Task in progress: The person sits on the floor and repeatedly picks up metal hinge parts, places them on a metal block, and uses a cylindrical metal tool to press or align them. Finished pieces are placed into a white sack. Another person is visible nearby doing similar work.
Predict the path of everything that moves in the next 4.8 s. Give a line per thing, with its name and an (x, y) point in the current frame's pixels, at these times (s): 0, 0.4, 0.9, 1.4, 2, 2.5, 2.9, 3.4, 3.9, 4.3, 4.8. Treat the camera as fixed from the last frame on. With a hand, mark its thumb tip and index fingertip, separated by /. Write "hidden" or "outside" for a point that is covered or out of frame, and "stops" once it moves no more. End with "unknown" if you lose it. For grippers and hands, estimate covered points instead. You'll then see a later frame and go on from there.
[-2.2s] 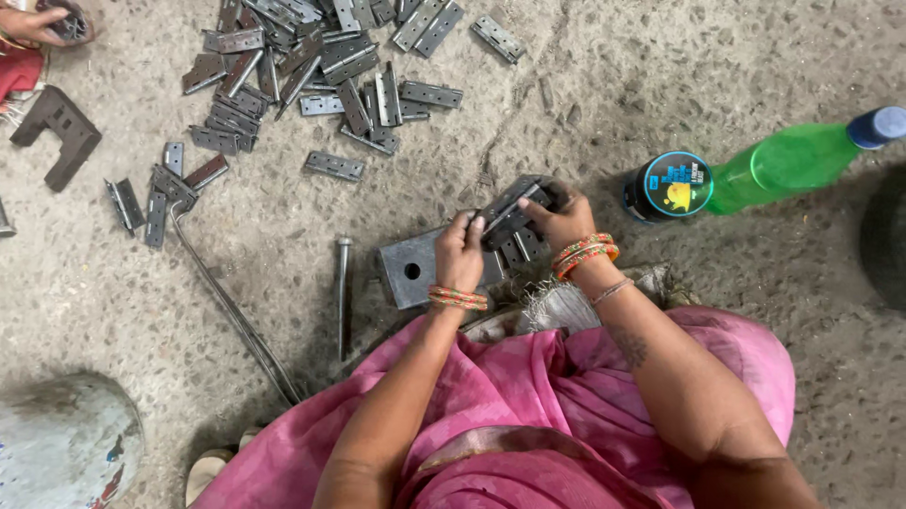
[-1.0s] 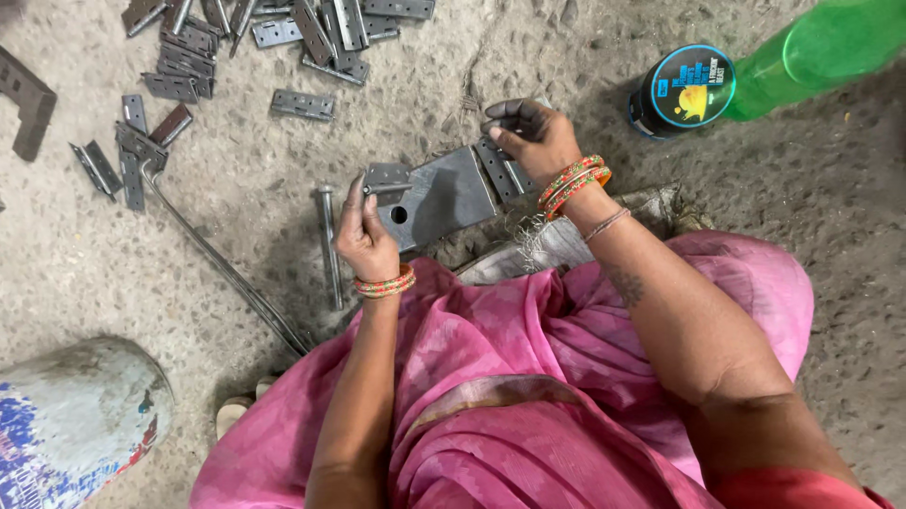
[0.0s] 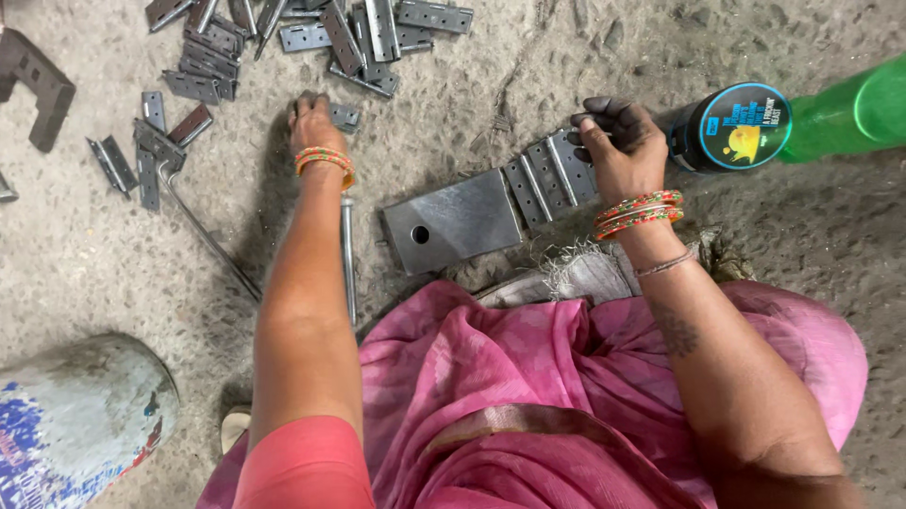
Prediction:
steel hinge: (334, 115) (339, 134) (304, 122) (392, 189) (517, 169) (506, 185) (494, 190) (464, 184) (524, 179) (583, 150) (583, 150)
left hand: (322, 113)/(325, 82) (346, 154)/(314, 128) (327, 139)/(313, 136) (410, 203)/(390, 193) (511, 198)/(499, 181) (479, 197)/(472, 180) (458, 182)/(463, 166) (450, 182)/(435, 178) (526, 160)/(506, 150) (370, 53)/(343, 51) (362, 72)/(339, 64)
right hand: (588, 121)/(591, 106) (580, 127)/(584, 110) (543, 139)/(547, 125) (513, 167)/(517, 152) (508, 159)/(520, 143) (516, 167)/(521, 166) (510, 159)/(512, 160) (632, 81)/(631, 62) (662, 76)/(663, 56) (645, 93)/(646, 73) (618, 108)/(618, 88)

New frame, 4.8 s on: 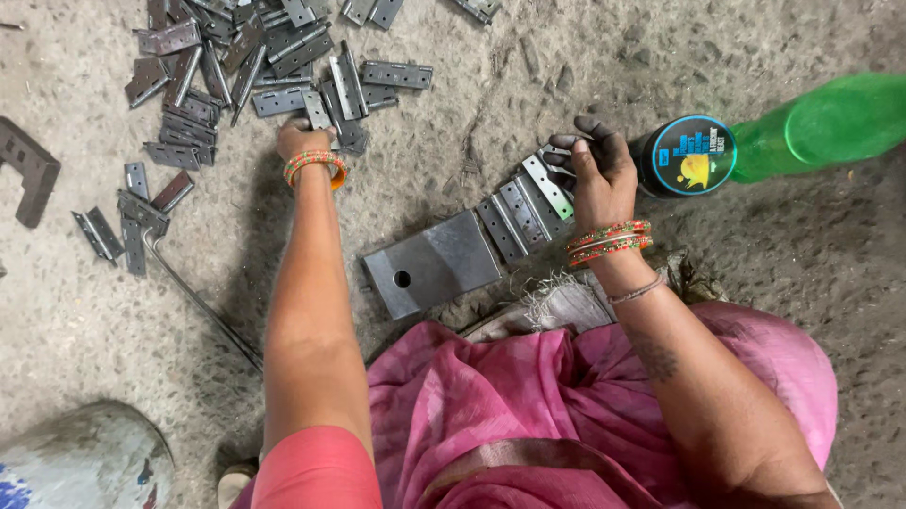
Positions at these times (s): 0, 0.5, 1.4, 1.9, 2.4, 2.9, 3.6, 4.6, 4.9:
long steel bolt: (335, 313) (335, 313) (335, 313) (335, 313) (335, 313) (349, 281) (146, 372) (378, 308) (410, 262)
steel hinge: (319, 112) (279, 187) (479, 221) (505, 201) (502, 206) (443, 226) (443, 242) (487, 223) (490, 223)
left hand: (337, 123)/(314, 118) (324, 210)/(302, 201) (480, 244)/(460, 231) (504, 223)/(494, 209) (506, 226)/(479, 194) (381, 307)/(353, 299) (275, 311)/(279, 295) (402, 283)/(396, 277) (413, 273)/(404, 278)
right hand: (580, 141)/(577, 122) (525, 168)/(517, 152) (484, 207)/(494, 202) (511, 174)/(503, 168) (518, 175)/(522, 178) (459, 210)/(461, 184) (475, 238)/(483, 229) (494, 221)/(521, 194) (499, 215)/(523, 198)

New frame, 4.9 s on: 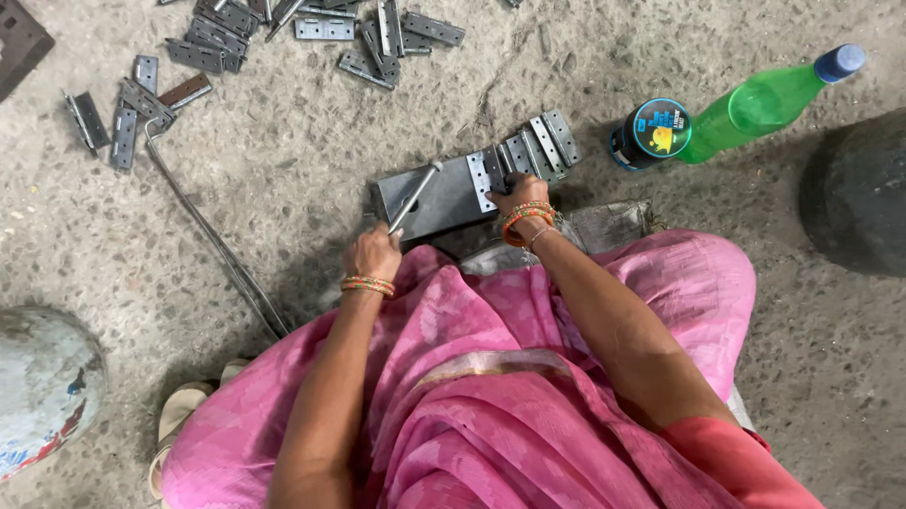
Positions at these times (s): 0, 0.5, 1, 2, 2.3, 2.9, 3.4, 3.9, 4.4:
long steel bolt: (412, 201) (354, 202) (360, 209) (356, 193) (349, 218) stops
steel hinge: (487, 180) (552, 133) (554, 134) stops
steel hinge: (433, 30) (433, 30) (431, 31) (478, 157) (466, 194) (387, 163) (474, 208) (480, 185) (485, 181)
left hand: (398, 231)/(386, 236) (365, 229)/(356, 243) (379, 243)/(369, 258) (374, 210)/(357, 214) (451, 200)/(440, 179) (397, 181)/(381, 178) (468, 223)/(462, 193) (485, 205)/(476, 189) (489, 212)/(469, 181)
right hand: (484, 191)/(506, 180) (559, 120)/(579, 95) (457, 58)/(455, 22) (498, 142)/(492, 132) (480, 175)/(477, 170) (466, 178)/(465, 169) (465, 175)/(474, 172) (496, 162)/(475, 170) (497, 166)/(490, 182)

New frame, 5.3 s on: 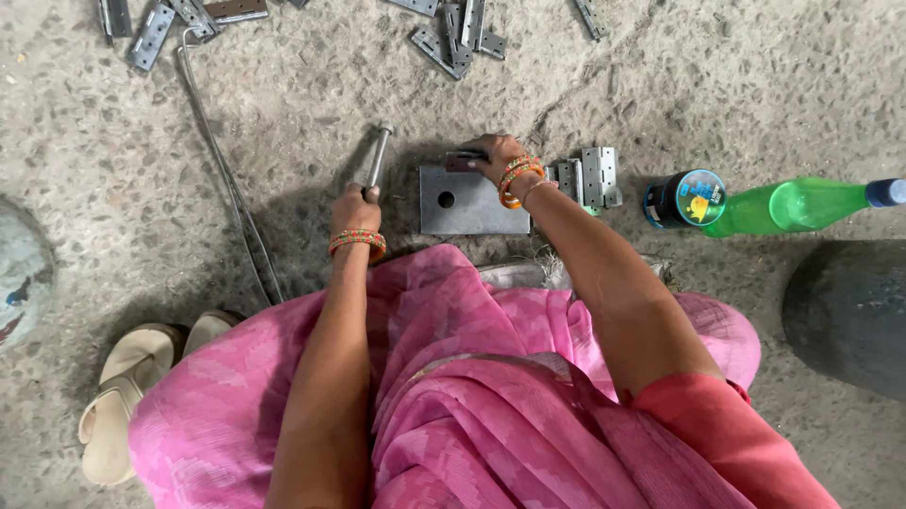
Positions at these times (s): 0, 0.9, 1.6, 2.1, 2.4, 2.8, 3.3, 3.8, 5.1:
long steel bolt: (375, 167) (406, 160) (417, 161) (437, 144) (434, 177) (422, 153) (467, 174) (485, 192) (493, 178)
steel hinge: (467, 160) (466, 167) (466, 178) (461, 169) (457, 172) (462, 170) (510, 206) (515, 201) (507, 191)
left hand: (375, 186)/(363, 191) (407, 178)/(403, 181) (414, 176)/(410, 171) (416, 181)/(403, 185) (423, 195)/(405, 204) (406, 177)/(393, 190) (437, 197)/(425, 201) (448, 216)/(435, 213) (470, 201)/(457, 202)
right hand: (464, 163)/(455, 141) (472, 166)/(472, 145) (466, 187)/(477, 178) (464, 190)/(473, 180) (461, 187)/(468, 174) (449, 186)/(489, 159) (489, 208)/(514, 200) (496, 208)/(532, 210) (501, 178)/(514, 163)

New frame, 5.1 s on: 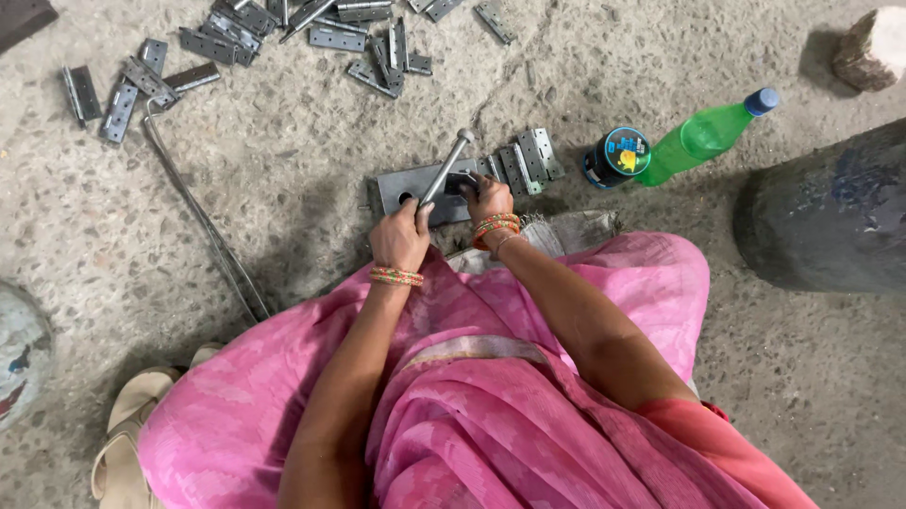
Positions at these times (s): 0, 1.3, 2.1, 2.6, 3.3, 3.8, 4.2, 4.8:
long steel bolt: (443, 173) (326, 207) stops
steel hinge: (460, 184) (541, 176) stops
steel hinge with protruding pin: (396, 47) (396, 47) (399, 63) (452, 140) (472, 143) (472, 147) (502, 213) (133, 361)
dark steel hinge: (381, 61) (381, 61) (417, 119) (437, 150) (436, 169) (394, 113) stops
left hand: (431, 203)/(421, 208) (354, 192)/(343, 183) (372, 80)/(364, 74) (427, 153)/(422, 141) (431, 142)/(429, 151) (406, 141)/(399, 125) (465, 222)/(478, 198) (190, 332)/(160, 334)
right hand: (457, 180)/(466, 165) (543, 135)/(554, 116) (559, 129)/(561, 115) (457, 159)/(470, 155) (449, 152)/(449, 141) (459, 143)/(445, 149) (489, 193)/(470, 190) (528, 129)/(517, 132)

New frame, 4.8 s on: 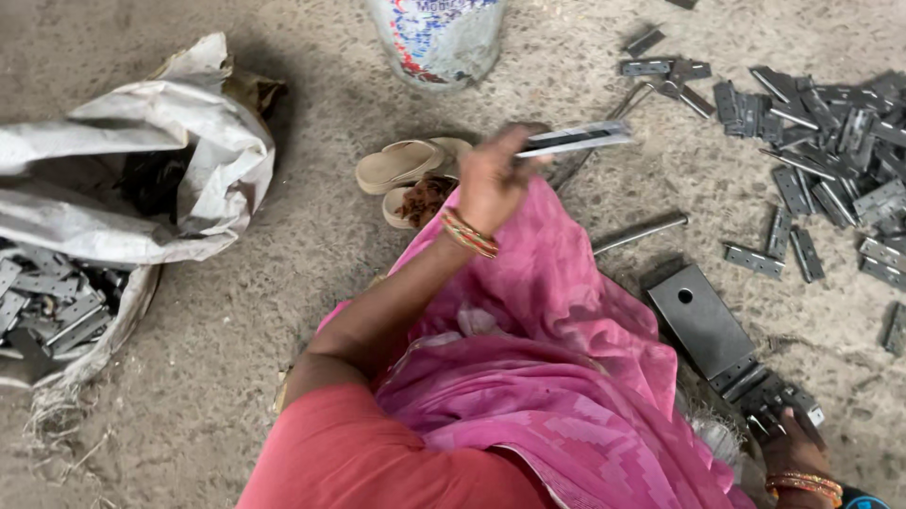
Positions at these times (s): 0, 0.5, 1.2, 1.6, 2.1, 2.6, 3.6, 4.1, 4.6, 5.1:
steel hinge: (772, 427) (772, 427) (772, 427) (772, 427) (772, 427) (728, 392) (766, 407) stops
steel hinge with protruding pin: (573, 140) (261, 232) hidden hidden hidden hidden hidden hidden hidden hidden
dark steel hinge: (755, 262) (755, 262) (755, 262) (755, 262) (747, 260) (702, 256) (728, 291) (726, 361) (720, 351) (711, 353)
left hand: (537, 168)/(536, 149) (254, 236)/(265, 239) (463, 104)/(468, 100) (663, 256)/(666, 247) (696, 247)/(721, 234) (695, 237)/(684, 244) (664, 285)/(672, 276) (678, 347)/(680, 341) (659, 344)/(656, 337) (652, 350)/(650, 352)
right hand: (787, 400)/(773, 389) (779, 380)/(772, 371) (788, 425)/(793, 416) (770, 395)/(773, 391) (844, 451)/(850, 448) (724, 369)/(739, 406) (792, 399)/(807, 397) (695, 342)/(692, 352) (681, 346)/(690, 334) (683, 355)/(684, 341)

